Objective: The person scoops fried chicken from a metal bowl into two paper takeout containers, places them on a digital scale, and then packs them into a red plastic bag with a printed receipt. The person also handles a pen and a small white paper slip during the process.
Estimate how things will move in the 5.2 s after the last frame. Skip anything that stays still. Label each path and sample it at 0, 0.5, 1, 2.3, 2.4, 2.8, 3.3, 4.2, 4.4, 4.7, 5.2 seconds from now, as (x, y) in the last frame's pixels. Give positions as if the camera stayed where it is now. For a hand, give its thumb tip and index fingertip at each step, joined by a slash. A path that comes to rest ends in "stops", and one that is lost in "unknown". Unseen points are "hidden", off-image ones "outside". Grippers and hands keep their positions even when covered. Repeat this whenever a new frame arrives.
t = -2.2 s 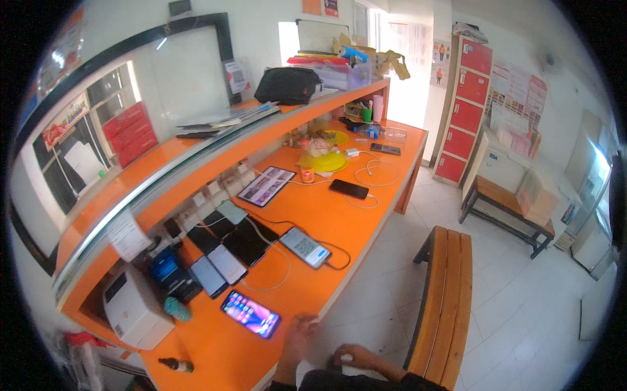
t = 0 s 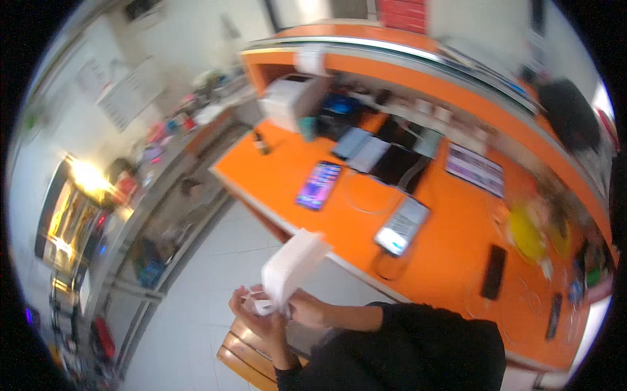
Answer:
red paper takeout box: hidden (120, 186) (120, 186) (117, 184) (118, 183) (139, 161) (153, 151) stops
white tissue: (290, 266) (192, 187) (153, 217) (131, 179) stops
left hand: (269, 299)/(242, 294) (184, 254)/(171, 249) (154, 215)/(155, 215) (133, 189)/(124, 201) (133, 189)/(126, 199) (143, 169)/(147, 175) (160, 163)/(158, 161) (158, 157)/(155, 158) stops
right hand: (277, 290)/(259, 293) (202, 180)/(192, 183) (170, 228)/(165, 229) (135, 192)/(133, 184) (134, 192)/(131, 182) (154, 154)/(153, 163) (167, 156)/(165, 151) (161, 155)/(160, 153) (161, 158)/(160, 154) stops

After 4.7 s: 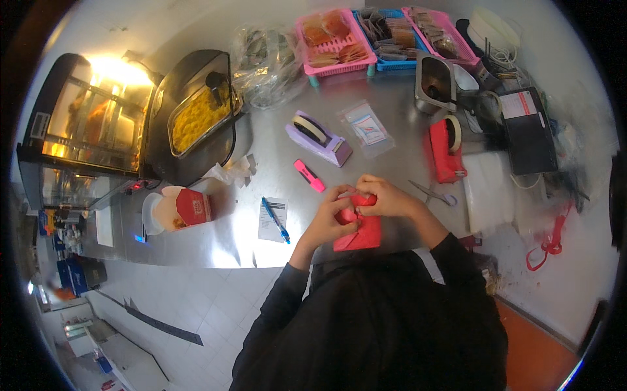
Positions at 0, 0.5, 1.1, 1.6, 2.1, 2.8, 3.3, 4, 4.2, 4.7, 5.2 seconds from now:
red paper takeout box: (358, 225) (358, 224) (356, 224) (384, 184) (396, 165) stops
red paper takeout box: (184, 208) (184, 208) (184, 208) (186, 210) (335, 216) (351, 221) (348, 224) (350, 226) (349, 225) (349, 228) (345, 228)
left hand: (356, 223)/(351, 215) (355, 226)/(354, 214) (349, 206)/(334, 191) (206, 210)/(183, 225) (340, 240)/(312, 203) (332, 220)/(338, 206) (349, 227)/(334, 202) (341, 212)/(335, 210) (341, 213)/(334, 210) (337, 205)/(338, 202) (329, 201)/(328, 188)
right hand: (362, 208)/(366, 198) (362, 214)/(365, 212) (353, 200)/(353, 187) (384, 203)/(364, 188) (366, 202)/(353, 184) (365, 216)/(358, 213) (365, 229)/(360, 220) (345, 202)/(354, 201) (351, 201)/(356, 200) (345, 214)/(352, 203) (343, 216)/(341, 201)

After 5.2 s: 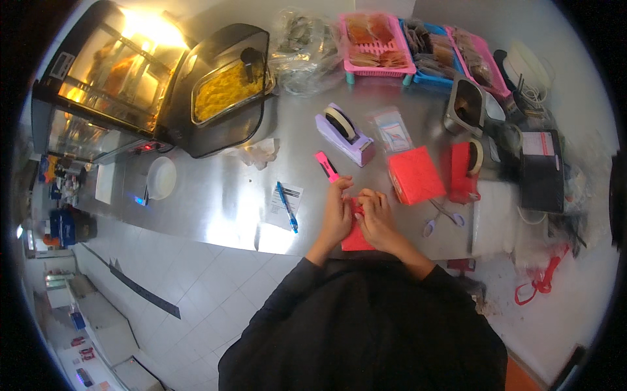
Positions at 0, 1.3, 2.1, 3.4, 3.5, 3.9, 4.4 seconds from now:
red paper takeout box: (358, 227) (362, 228) (358, 220) (362, 220) (363, 221) (362, 219) (372, 218)
white printed receipt: (284, 206) (360, 189) (365, 217) (367, 217) stops
purple tape dispenser: (344, 135) (344, 135) (330, 134) (328, 133) (330, 133) (337, 133) (337, 133)
left hand: (346, 197)/(348, 184) (343, 192)/(339, 184) (329, 160)/(332, 158) (327, 159)/(332, 164) (324, 163)/(327, 168) (350, 237)/(328, 239) (345, 226)/(338, 186)
right hand: (357, 214)/(359, 199) (371, 209)/(392, 177) (369, 233)/(369, 210) (369, 231)/(377, 209) (367, 233)/(376, 212) (367, 233)/(376, 212) (359, 236)/(375, 212)

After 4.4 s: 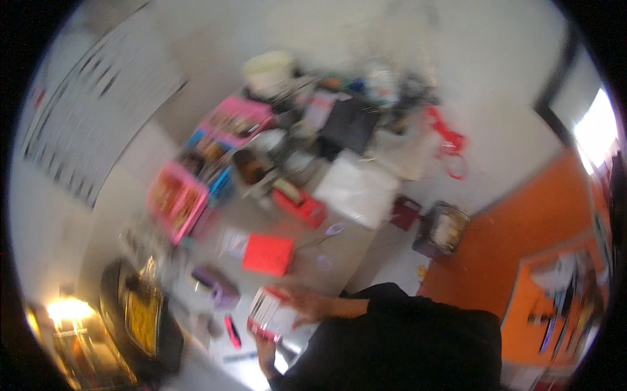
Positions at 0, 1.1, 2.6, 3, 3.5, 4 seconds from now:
red tote bag: hidden hidden (437, 129) (426, 134) (434, 133) (435, 113)
stack of folded red bags: (446, 137) (446, 137) (441, 134) (431, 140) (433, 140) (435, 128)
left hand: (280, 327)/(249, 313) (402, 193)/(400, 181) (394, 194)/(391, 184) (427, 178)/(428, 173) (423, 150)/(424, 135) (419, 134)/(418, 122)
right hand: (291, 324)/(278, 303) (422, 130)/(423, 132) (438, 124)/(441, 119) (428, 138)/(430, 137) (430, 115)/(432, 117) (456, 100)/(458, 100)

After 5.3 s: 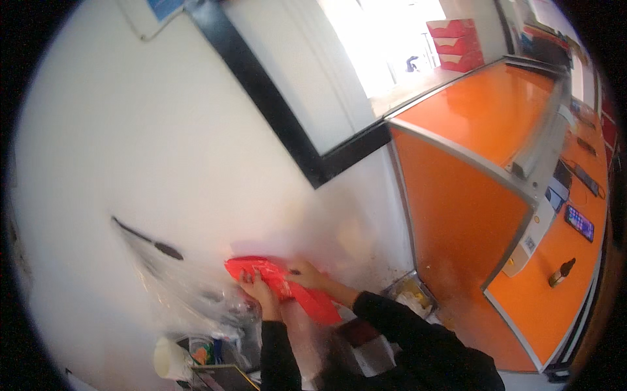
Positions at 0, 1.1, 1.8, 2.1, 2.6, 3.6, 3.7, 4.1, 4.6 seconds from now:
red tote bag: (284, 283) (401, 388) outside outside outside outside outside outside outside
stack of folded red bags: (269, 274) (307, 302) stops
left hand: (257, 269)/(246, 269) outside outside unknown
right hand: (285, 280)/(292, 276) outside outside outside outside outside outside outside outside

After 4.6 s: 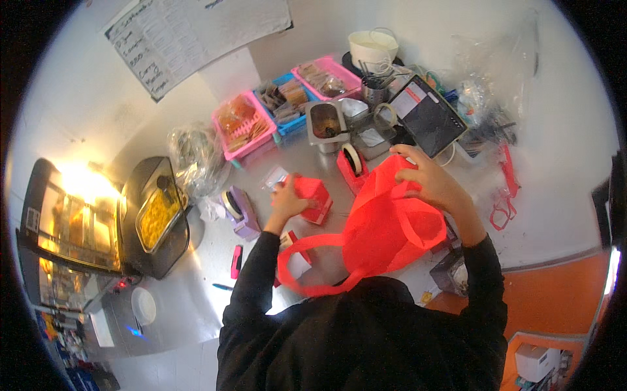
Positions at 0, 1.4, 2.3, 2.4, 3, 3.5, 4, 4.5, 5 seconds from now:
red paper takeout box: (291, 259) (291, 259) (291, 259) (291, 259) (291, 259) (291, 259) (278, 271) (274, 268) (292, 261)
red tote bag: (387, 225) (386, 189) (341, 213) (339, 210) (331, 219) (327, 215) (316, 229) (331, 247) (329, 250)
left hand: (314, 205)/(298, 175) (386, 226)/(372, 189) (367, 226)/(369, 194) (368, 227)/(370, 195) (340, 217)/(338, 207) (257, 284)/(241, 248) (261, 286)/(245, 268) (261, 251)/(266, 240) (291, 255)/(271, 235)
right hand: (403, 190)/(399, 176) (441, 193)/(438, 158) (321, 257)/(313, 235) (321, 258)/(315, 237) (380, 180)/(372, 164) (434, 196)/(437, 191) (413, 279)/(415, 274) (390, 260)/(393, 258) (408, 250)/(413, 241)

